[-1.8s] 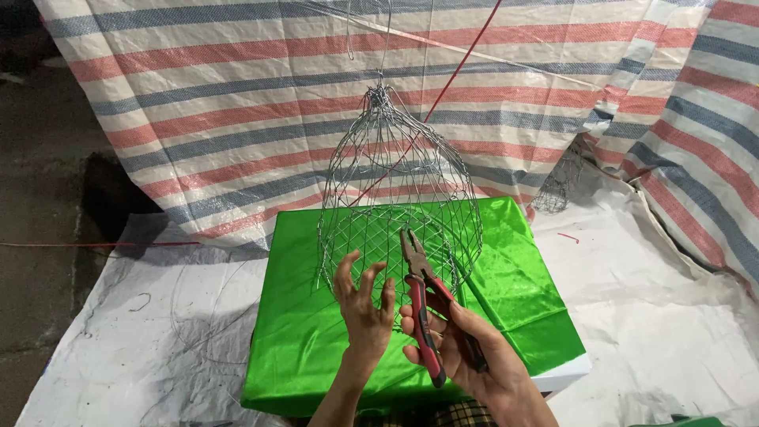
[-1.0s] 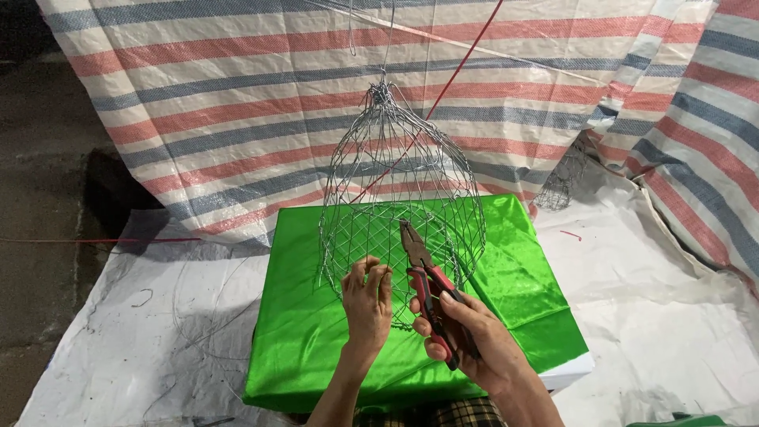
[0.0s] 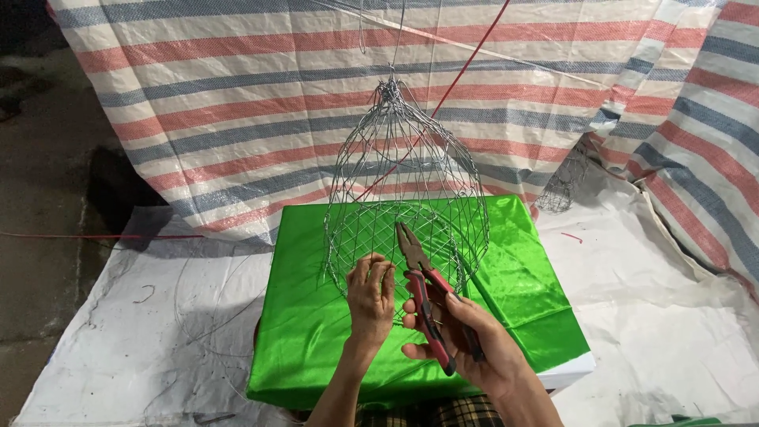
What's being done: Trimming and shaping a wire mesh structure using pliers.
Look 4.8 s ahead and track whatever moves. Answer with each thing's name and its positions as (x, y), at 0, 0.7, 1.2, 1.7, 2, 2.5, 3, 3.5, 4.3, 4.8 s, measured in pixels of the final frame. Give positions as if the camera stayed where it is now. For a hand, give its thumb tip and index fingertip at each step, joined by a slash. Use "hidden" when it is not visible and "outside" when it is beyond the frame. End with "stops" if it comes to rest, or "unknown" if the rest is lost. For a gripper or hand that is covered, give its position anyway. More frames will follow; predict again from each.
red and black pliers: (421, 273) (418, 267) (418, 269) (414, 279) (414, 284) (416, 290) (412, 300) (412, 304) (413, 313) (423, 322)
left hand: (395, 270)/(392, 266) (398, 270)/(395, 266) (398, 269)/(396, 266) (398, 266)/(395, 265) (396, 267)/(393, 265) (394, 271)/(397, 271) (391, 278)/(391, 277) (388, 280)/(389, 278) (395, 280)/(389, 273) (379, 287)/(370, 275)
right hand: (450, 299)/(418, 285) (445, 294)/(416, 279) (443, 297)/(419, 276) (434, 309)/(416, 300) (439, 310)/(413, 296) (431, 324)/(416, 317) (434, 328)/(412, 315) (439, 332)/(411, 319) (437, 339)/(411, 325) (448, 350)/(427, 339)

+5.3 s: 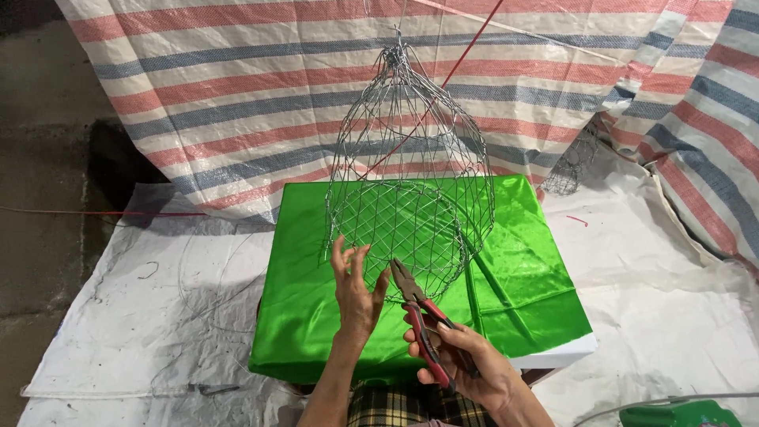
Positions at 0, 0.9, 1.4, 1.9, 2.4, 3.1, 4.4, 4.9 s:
red and black pliers: (416, 304) (405, 296) (405, 301) (402, 304) (401, 303) (396, 320) (381, 296) (384, 297)
left hand: (389, 271)/(369, 247) (389, 272)/(371, 249) (389, 274)/(373, 248) (387, 276)/(374, 249) (389, 274)/(374, 248) (378, 281)/(358, 252) (370, 277)/(367, 259) (368, 270)/(370, 259)
right hand: (442, 328)/(417, 316) (412, 330)/(395, 311) (420, 332)/(397, 316) (402, 344)/(386, 329) (401, 341)/(393, 336) (406, 362)/(393, 353) (387, 331)/(377, 324) (395, 328)/(378, 321)

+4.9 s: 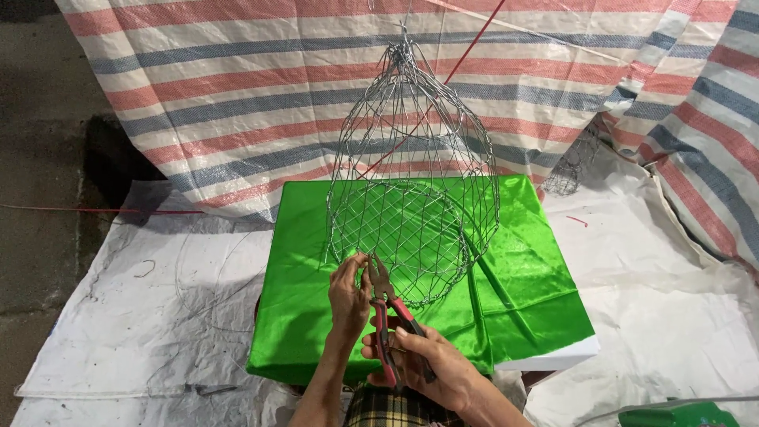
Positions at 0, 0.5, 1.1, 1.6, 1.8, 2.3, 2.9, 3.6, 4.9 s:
red and black pliers: (385, 300) (398, 312) (363, 328) (348, 311) (349, 289) (358, 250) (356, 243) (349, 243) (349, 229)
left hand: (369, 271)/(370, 260) (388, 336)/(411, 318) (383, 358)/(395, 337) (364, 340)/(370, 324) (359, 319)/(367, 309) (361, 283)/(373, 275) (351, 268)/(375, 271) (346, 271)/(366, 274) (349, 251)/(360, 255)
right hand: (397, 332)/(380, 323) (407, 349)/(396, 320) (405, 341)/(395, 298) (459, 261)/(470, 230) (468, 237)/(505, 200) (455, 195)/(478, 167) (458, 189)/(470, 164) (457, 192)/(466, 167) (452, 193)/(463, 168)

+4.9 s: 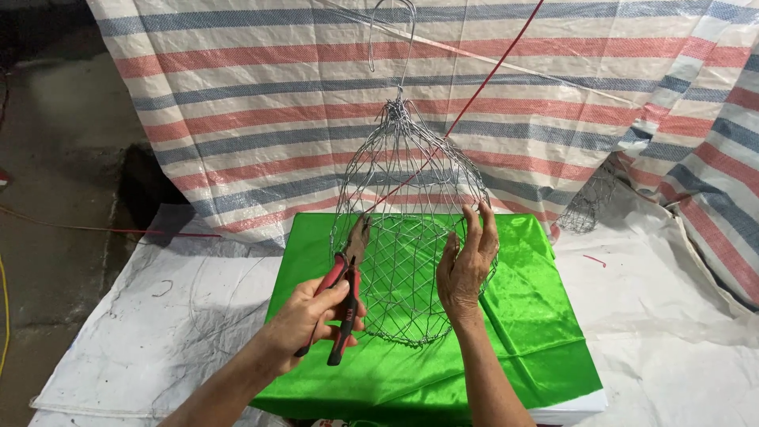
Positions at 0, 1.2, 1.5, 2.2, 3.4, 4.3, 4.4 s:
red and black pliers: (349, 264) (348, 318) (338, 324) (347, 315) (325, 310) (330, 299) (332, 301)
left hand: (346, 287)/(358, 291) (344, 346)/(362, 337) (333, 351)/(352, 335) (338, 334)/(359, 327) (313, 325)/(338, 318) (321, 312)/(339, 309) (323, 314)/(344, 311)

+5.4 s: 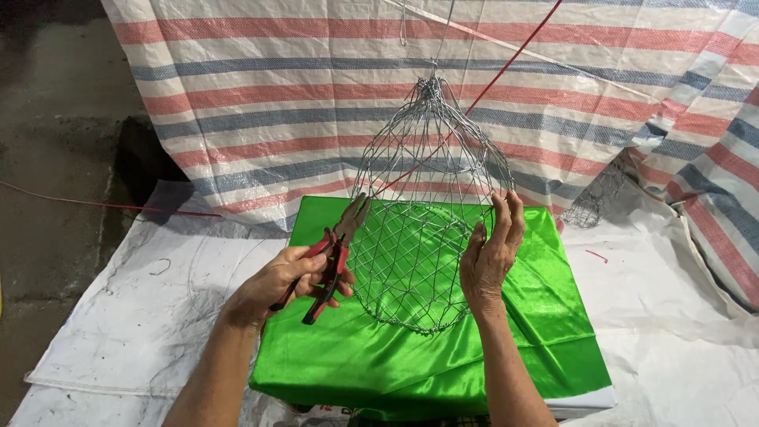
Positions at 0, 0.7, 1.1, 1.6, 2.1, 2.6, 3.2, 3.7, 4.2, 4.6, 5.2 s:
red and black pliers: (336, 241) (334, 234) (338, 232) (341, 227) (341, 229) (337, 240) (336, 250) (338, 259) (342, 272) stops
left hand: (323, 256)/(344, 261) (315, 243)/(344, 248) (318, 240)/(347, 246) (324, 234)/(340, 245) (329, 241)/(343, 250) (326, 251)/(343, 259) (329, 260)/(345, 267) (332, 270)/(344, 276) (335, 288)/(354, 282) (347, 284)/(359, 280) (343, 285)/(360, 277)

